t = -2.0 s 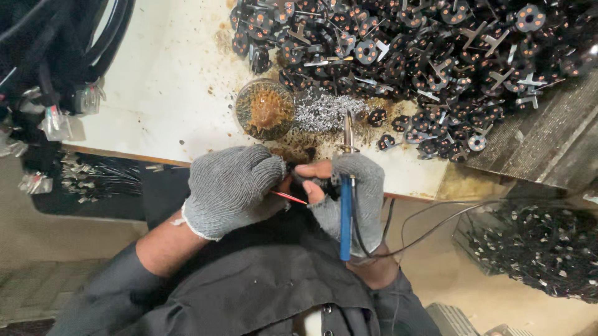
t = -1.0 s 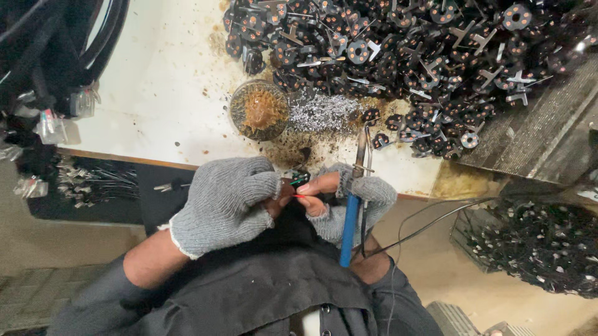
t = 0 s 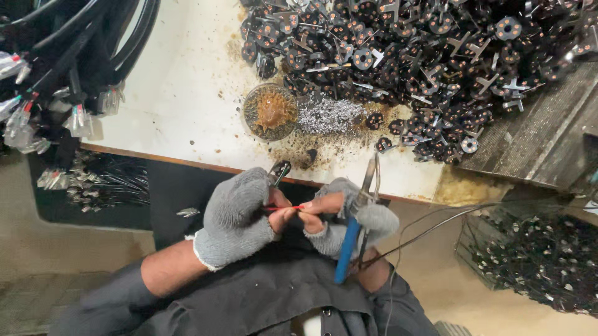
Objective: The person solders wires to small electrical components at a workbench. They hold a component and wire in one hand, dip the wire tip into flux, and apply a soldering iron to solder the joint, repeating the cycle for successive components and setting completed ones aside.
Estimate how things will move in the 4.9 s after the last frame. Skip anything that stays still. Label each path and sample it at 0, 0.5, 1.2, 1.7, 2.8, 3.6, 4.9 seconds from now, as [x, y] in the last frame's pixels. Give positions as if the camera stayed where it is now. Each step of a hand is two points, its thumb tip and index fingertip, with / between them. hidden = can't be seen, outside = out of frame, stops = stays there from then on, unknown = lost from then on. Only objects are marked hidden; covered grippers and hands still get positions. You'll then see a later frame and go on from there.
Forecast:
blue-handled soldering iron: [355, 220] [354, 193] [361, 193] [331, 199] [339, 186] [339, 189] [332, 212]
cable with red and green wires: [277, 209] [223, 105] [265, 205] [293, 187] [289, 165] stops
round black component with metal tab: [281, 169] [229, 55] [283, 161] [307, 187] [299, 159] stops
left hand: [291, 217]/[279, 211] [248, 113]/[233, 108] [271, 217]/[262, 207] [289, 200]/[283, 188] [290, 177]/[278, 172] [290, 170]/[281, 169] [292, 170]/[280, 169]
right hand: [300, 216]/[308, 208] [318, 165]/[324, 162] [312, 180]/[340, 170] [301, 189]/[306, 181] [299, 175]/[320, 174] [301, 187]/[315, 171] [312, 209]/[318, 197]

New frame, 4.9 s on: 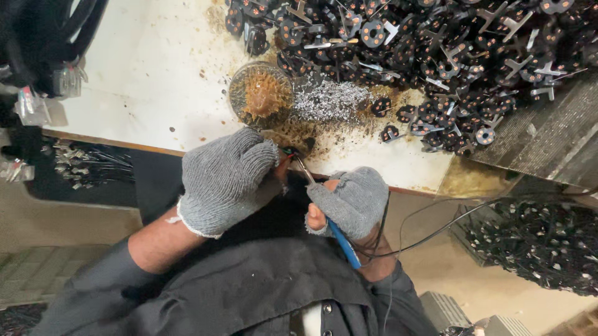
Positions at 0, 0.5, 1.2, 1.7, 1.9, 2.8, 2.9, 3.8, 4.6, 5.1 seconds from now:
blue-handled soldering iron: [326, 213] [340, 216] [337, 216] [338, 215] [342, 213] [349, 200] [354, 193] [354, 177] [401, 198] [439, 183]
cable with red and green wires: [282, 157] [282, 159] [283, 158] [284, 154] [282, 156] [285, 166] [284, 167] [287, 161] outside hidden
round black component with metal tab: [290, 152] [290, 153] [290, 152] [290, 151] [289, 150] [294, 159] [295, 160] [296, 163] hidden hidden
left hand: [283, 166]/[269, 166] [285, 163]/[271, 166] [284, 165]/[270, 167] [283, 161]/[267, 165] [283, 165]/[267, 167] [289, 173]/[275, 171] [288, 169]/[276, 171] [287, 169]/[273, 168] [311, 183]/[312, 151] [314, 242]/[325, 224]
right hand: [304, 209]/[311, 196] [317, 211]/[323, 194] [317, 209]/[318, 195] [317, 210]/[321, 195] [319, 211]/[328, 198] [317, 195]/[330, 200] [325, 179]/[334, 182] [309, 170]/[320, 162] [347, 176]/[372, 167] [411, 160]/[425, 148]

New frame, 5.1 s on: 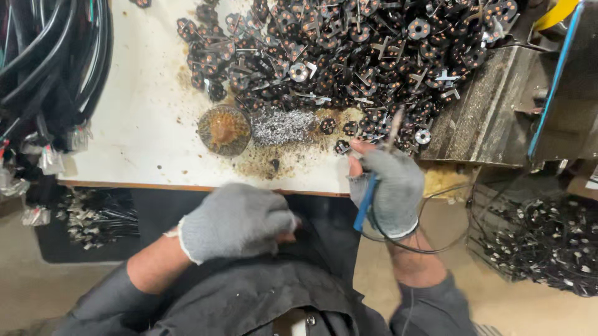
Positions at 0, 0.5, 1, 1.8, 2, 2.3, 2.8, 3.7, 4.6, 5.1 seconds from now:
blue-handled soldering iron: [376, 175] [333, 193] [319, 174] [314, 169] [306, 175] [297, 173] [295, 172] [324, 190] [314, 194] [324, 179]
round black component with metal tab: [342, 147] [283, 190] [278, 184] [275, 177] [271, 180] [263, 169] stops
cable with red and green wires: hidden hidden hidden hidden hidden hidden hidden [267, 197] [254, 192] [254, 196]
left hand: [281, 241]/[287, 223] [276, 210]/[268, 187] [260, 195]/[265, 182] [252, 189]/[265, 163] [250, 190]/[259, 171] [232, 177]/[223, 173] [51, 115]/[34, 91] [259, 207]/[257, 197] [252, 201]/[250, 194] [254, 207]/[251, 193]
right hand: [350, 160]/[357, 148] [291, 189]/[316, 177] [270, 184]/[289, 178] [274, 167]/[303, 156] [271, 172]/[286, 174] [258, 174]/[277, 167] [259, 174]/[277, 162] [266, 198]/[272, 189] [283, 184]/[285, 196] [276, 188]/[309, 167]

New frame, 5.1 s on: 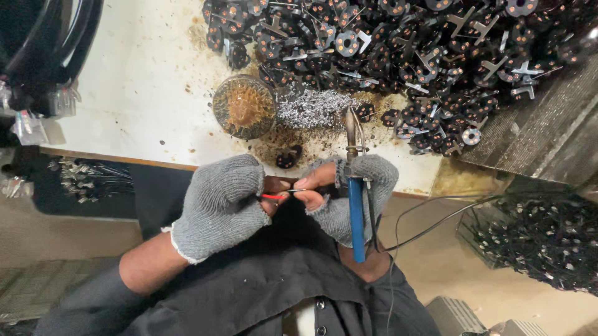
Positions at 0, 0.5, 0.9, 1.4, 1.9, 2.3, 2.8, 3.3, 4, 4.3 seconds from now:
blue-handled soldering iron: [355, 185] [355, 186] [353, 189] [355, 193] [325, 176] [313, 190] [327, 203] [322, 221] [313, 219] [310, 218]
cable with red and green wires: [273, 195] [266, 197] [273, 200] [206, 204] [187, 104] [192, 161] [263, 180] stops
left hand: [272, 207]/[270, 192] [276, 199]/[264, 198] [270, 210]/[271, 196] [228, 176]/[221, 187] [215, 112]/[192, 109] [218, 150]/[200, 151] [259, 193]/[251, 178] [260, 191]/[253, 176] stops
right hand: [298, 188]/[339, 169] [308, 197]/[317, 178] [296, 193]/[308, 188] [308, 177]/[315, 179] [281, 169]/[303, 159] [274, 176]/[292, 170] [297, 221]/[314, 178] [301, 212]/[302, 199] [295, 215]/[294, 202] [294, 210]/[295, 199]

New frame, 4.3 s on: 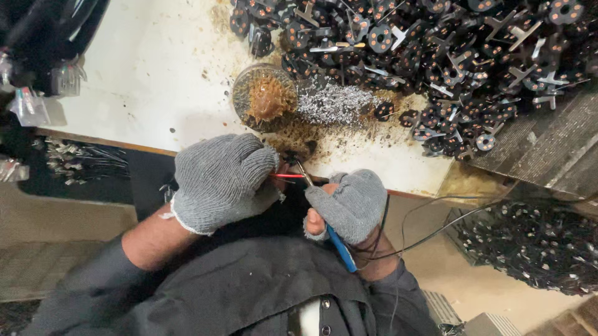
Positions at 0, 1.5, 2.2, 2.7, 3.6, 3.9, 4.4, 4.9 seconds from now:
blue-handled soldering iron: [324, 217] [331, 220] [331, 224] [345, 214] [358, 189] [341, 180] [362, 193] [358, 193]
round black component with metal tab: [291, 157] [291, 157] [291, 157] [291, 157] [291, 157] [290, 158] [302, 157] [291, 140]
cable with red and green wires: [280, 175] [281, 176] [280, 175] [281, 175] [281, 175] [282, 175] [298, 190] [287, 188]
left hand: [278, 186]/[268, 169] [277, 188]/[268, 168] [278, 188]/[267, 172] [275, 182]/[268, 169] [271, 183]/[266, 172] [277, 187]/[267, 170] [289, 192]/[281, 187] [286, 203]/[279, 187]
right hand: [307, 208]/[310, 197] [309, 210]/[315, 196] [314, 218]/[317, 203] [324, 216]/[334, 200] [330, 194]/[324, 176] [298, 169]/[307, 161] [309, 193]/[336, 179] [307, 191]/[314, 186]

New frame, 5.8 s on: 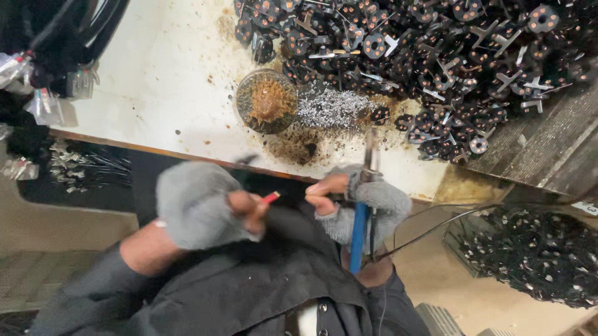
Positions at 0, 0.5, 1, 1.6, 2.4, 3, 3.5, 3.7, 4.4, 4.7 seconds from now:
blue-handled soldering iron: [363, 204] [368, 176] [363, 179] [361, 212] [330, 189] [327, 193] [329, 222] [321, 219] [322, 219] [329, 223]
round black component with metal tab: [247, 161] [222, 46] [222, 51] [300, 188] [288, 162] stops
cable with red and green wires: [264, 200] [217, 101] [215, 104] [267, 214] [282, 167] stops
left hand: [270, 195]/[254, 198] [247, 108]/[222, 111] [247, 106]/[224, 111] [283, 238]/[271, 230] [275, 189]/[268, 174] [279, 182]/[272, 172] [280, 174]/[271, 172] stops
right hand: [309, 191]/[323, 190] [320, 172]/[361, 160] [316, 172]/[355, 157] [295, 209]/[316, 179] [293, 176]/[306, 163] [291, 174]/[303, 166] [309, 212]/[313, 201] [303, 217]/[309, 211] [304, 211]/[307, 200] [309, 213]/[311, 199]

